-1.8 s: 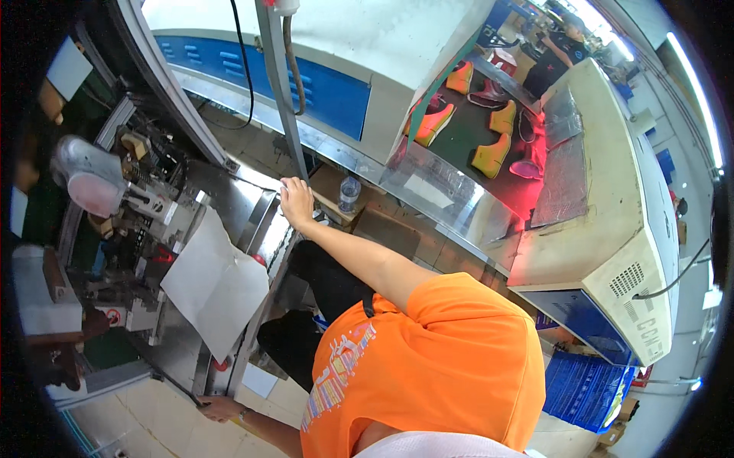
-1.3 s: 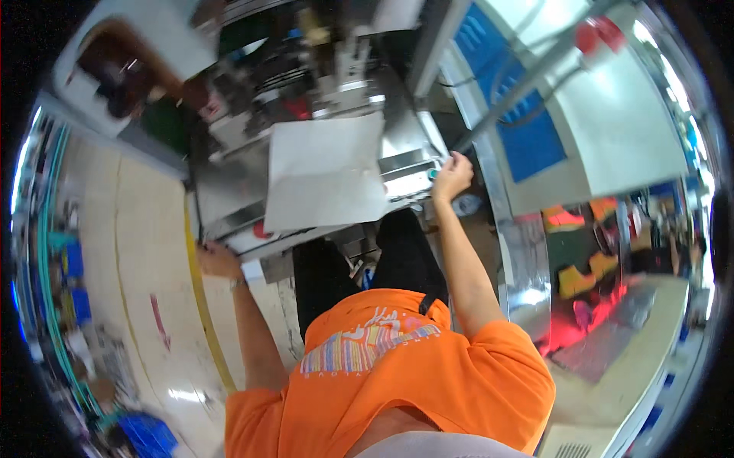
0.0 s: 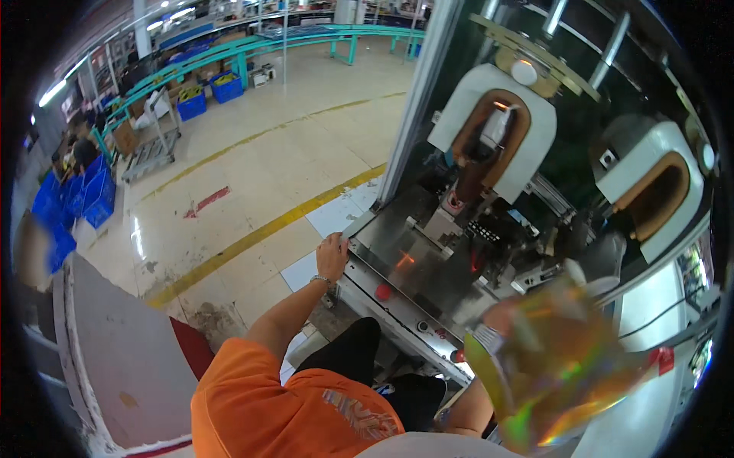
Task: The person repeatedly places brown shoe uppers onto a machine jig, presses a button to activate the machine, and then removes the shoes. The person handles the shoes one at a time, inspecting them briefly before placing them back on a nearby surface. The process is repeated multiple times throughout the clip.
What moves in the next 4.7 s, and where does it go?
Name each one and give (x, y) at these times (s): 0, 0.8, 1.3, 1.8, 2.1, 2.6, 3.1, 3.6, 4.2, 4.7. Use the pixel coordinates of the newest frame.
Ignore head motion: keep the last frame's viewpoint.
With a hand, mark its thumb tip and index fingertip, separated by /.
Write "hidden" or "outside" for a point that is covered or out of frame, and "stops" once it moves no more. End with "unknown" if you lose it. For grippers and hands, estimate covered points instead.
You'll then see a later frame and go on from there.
white sheet with holographic gold back: (556, 361) (410, 300) (528, 311) (424, 333) (404, 328) (539, 325) (433, 306) (422, 292) (418, 291) (413, 290)
right hand: (486, 285)/(505, 276) (448, 270)/(451, 265) (486, 298)/(472, 289) (456, 279)/(460, 281) (438, 293)/(449, 275) (476, 284)/(470, 279) (469, 294)/(467, 290) (440, 319)/(447, 312) (438, 319)/(445, 312) (403, 318)/(402, 313)

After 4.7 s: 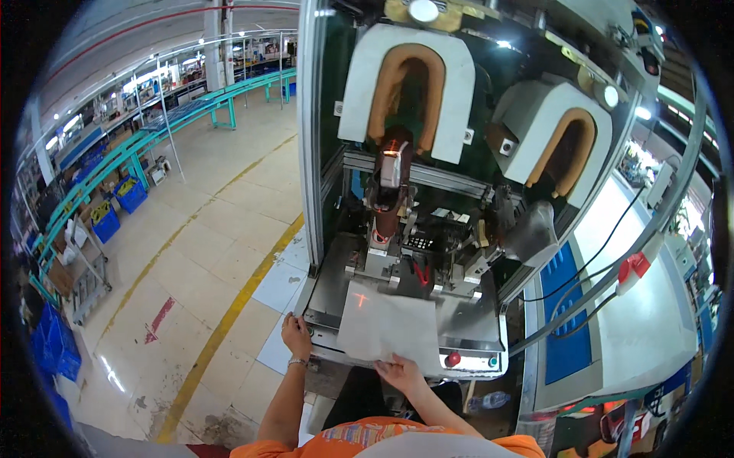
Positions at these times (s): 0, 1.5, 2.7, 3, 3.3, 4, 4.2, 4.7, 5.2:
brown leather boot upper: (389, 192) (411, 321) (490, 372) (499, 378) (485, 390) (582, 435) (588, 419) stops
left hand: (299, 318)/(298, 320) (366, 295)/(390, 293) (462, 351)/(475, 353) (486, 391)/(493, 378) (496, 373)/(498, 371) (463, 388)/(465, 392) (440, 381)/(442, 385) (413, 337)/(415, 348) (293, 304)/(282, 303)
right hand: (393, 353)/(390, 349) (467, 259)/(462, 253) (545, 359)/(548, 353) (559, 333)/(560, 324) (511, 430)/(538, 395) (604, 438)/(602, 438) (585, 423)/(585, 421) (518, 357)/(520, 354) (501, 354)/(499, 355)

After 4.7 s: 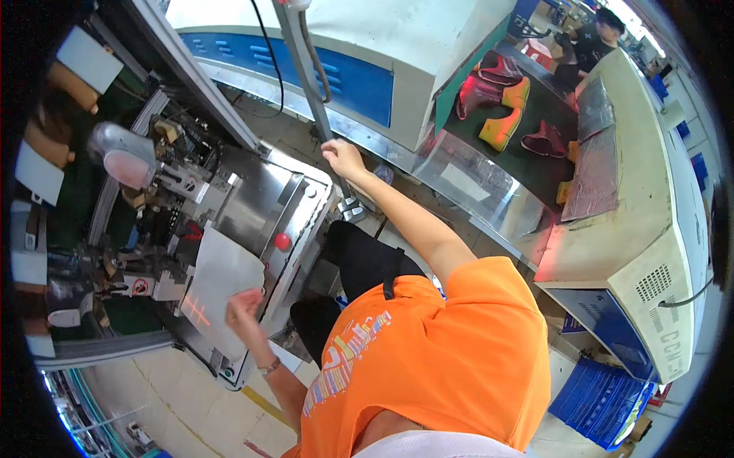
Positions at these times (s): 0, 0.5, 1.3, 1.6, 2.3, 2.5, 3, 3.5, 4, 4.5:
left hand: (232, 299)/(248, 295) (211, 373)/(213, 378) (219, 377)/(219, 380) (223, 376)/(220, 377) (222, 375)/(218, 376) (223, 376)/(219, 377) (221, 377)/(219, 379) (221, 379)/(218, 380) (221, 381)/(218, 378) (220, 375)/(217, 376)
right hand: (325, 155)/(326, 150) (317, 169)/(319, 170) (320, 168)/(322, 169) (324, 166)/(325, 166) (323, 163)/(325, 164) (323, 163)/(325, 165) (323, 166)/(324, 166) stops

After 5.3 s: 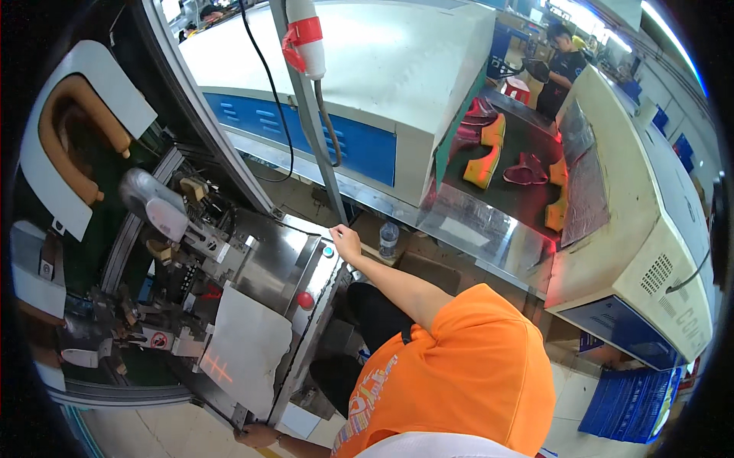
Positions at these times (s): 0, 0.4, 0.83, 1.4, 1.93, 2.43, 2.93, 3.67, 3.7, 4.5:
brown leather boot upper: (525, 171) (525, 171) (525, 171) (525, 171) (528, 170) (477, 218) (270, 315) (299, 327) (296, 330) (176, 208)
left hand: (241, 429)/(235, 429) (239, 429)/(236, 432) (236, 430)/(232, 432) (232, 424)/(225, 426) (222, 425)/(213, 428) (440, 340)/(421, 297) (312, 316)/(281, 309) (244, 305)/(258, 293) (247, 304)/(262, 291) (121, 220)/(124, 213)
right hand: (332, 229)/(334, 231) (333, 229)/(335, 231) (331, 230)/(334, 232) (491, 228)/(497, 221) (516, 174)/(517, 173) (499, 226)/(494, 222) (326, 256)/(302, 238) (263, 265)/(259, 272) (264, 265)/(261, 271) (167, 146)/(164, 147)

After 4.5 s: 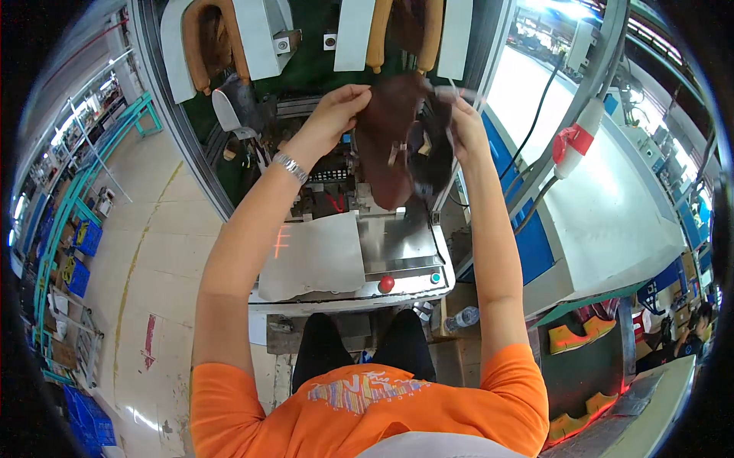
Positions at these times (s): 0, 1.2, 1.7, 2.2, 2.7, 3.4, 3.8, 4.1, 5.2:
brown leather boot upper: (401, 137) (398, 128) (405, 125) (402, 127) (396, 119) stops
left hand: (368, 98)/(372, 97) (405, 211)/(417, 182) (402, 214)/(420, 185) (396, 219)/(416, 187) (350, 234)/(350, 209) (231, 292)/(221, 288) (228, 297)/(223, 294) stops
right hand: (443, 102)/(440, 100) (398, 178)/(388, 176) (396, 176)/(387, 175) (392, 181)/(385, 180) (435, 217)/(441, 214) (456, 269)/(462, 270) (458, 273)/(455, 278) stops

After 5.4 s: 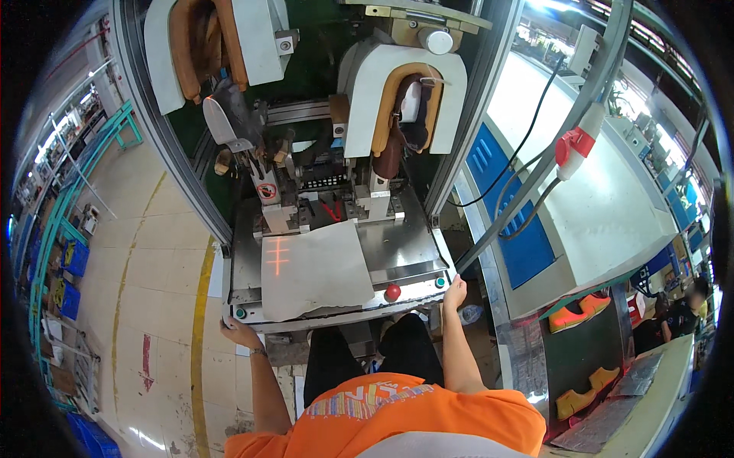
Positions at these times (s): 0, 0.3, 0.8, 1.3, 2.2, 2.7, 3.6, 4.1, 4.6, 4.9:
brown leather boot upper: hidden hidden hidden hidden (573, 365) (573, 365) (570, 332) (377, 303) (303, 304) (298, 328)
left hand: (228, 317)/(221, 320) (229, 317)/(223, 318) (229, 316)/(223, 318) (229, 316)/(223, 317) (221, 309)/(218, 310) (219, 305)/(212, 307) (480, 346)/(492, 345) (314, 246)/(347, 246) (295, 274)/(305, 265) (267, 277)/(284, 279)
right hand: (459, 275)/(456, 279) (459, 275)/(456, 279) (459, 275)/(457, 279) (460, 275)/(457, 280) (460, 290)/(465, 289) (541, 355)/(549, 357) (609, 329)/(607, 313) (466, 419)/(452, 421) (402, 270)/(388, 251) (319, 269)/(304, 263)

